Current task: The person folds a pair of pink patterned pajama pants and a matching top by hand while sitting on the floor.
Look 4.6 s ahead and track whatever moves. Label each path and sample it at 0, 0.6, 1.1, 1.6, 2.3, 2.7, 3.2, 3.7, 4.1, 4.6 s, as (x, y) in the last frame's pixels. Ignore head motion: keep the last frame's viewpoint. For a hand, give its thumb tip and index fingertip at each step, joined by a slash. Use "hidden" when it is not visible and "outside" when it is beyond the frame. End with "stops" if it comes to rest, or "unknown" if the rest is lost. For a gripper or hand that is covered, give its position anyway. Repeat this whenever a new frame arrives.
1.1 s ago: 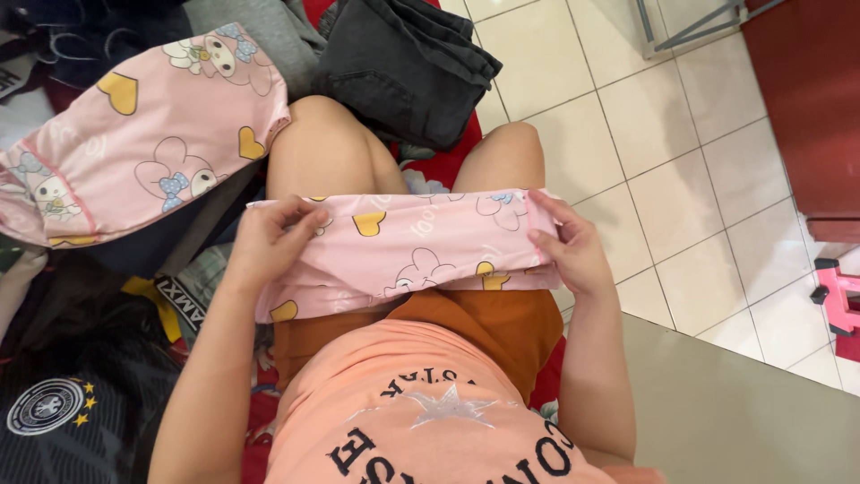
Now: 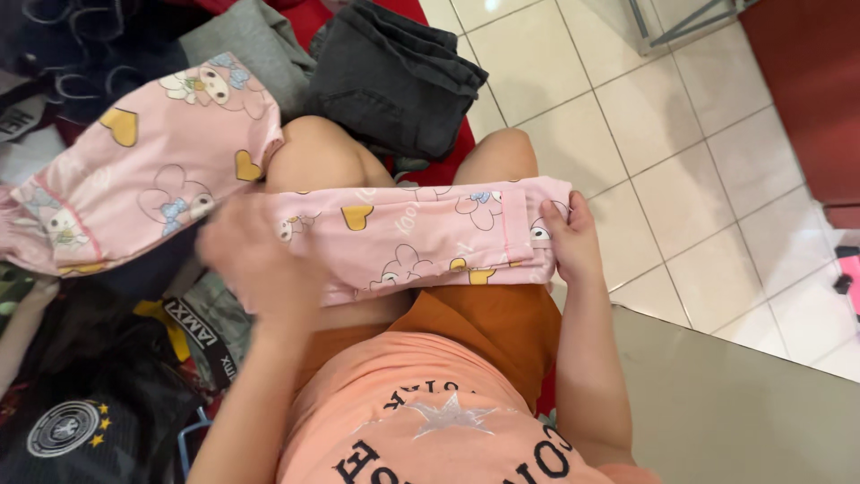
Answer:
pink patterned pajama pants: (400, 239) (338, 259) (338, 247) (333, 248) (329, 238) (318, 263) (326, 255) (332, 256) (354, 199) (378, 81)
left hand: (309, 231)/(266, 208) (296, 220)/(382, 199) (305, 206)/(372, 191) (365, 245)/(315, 196) (346, 227)/(370, 206) (265, 253)/(295, 215) (280, 244)/(260, 204) (293, 257)/(250, 221) (316, 213)/(287, 162) (343, 135)/(320, 76)
right hand: (545, 201)/(549, 192) (433, 283)/(408, 246) (444, 197)/(394, 193) (442, 190)/(392, 182) (373, 237)/(346, 236) (331, 278)/(304, 250) (298, 278)/(290, 218) (381, 243)/(405, 205) (388, 208)/(430, 148) (378, 131)/(395, 83)

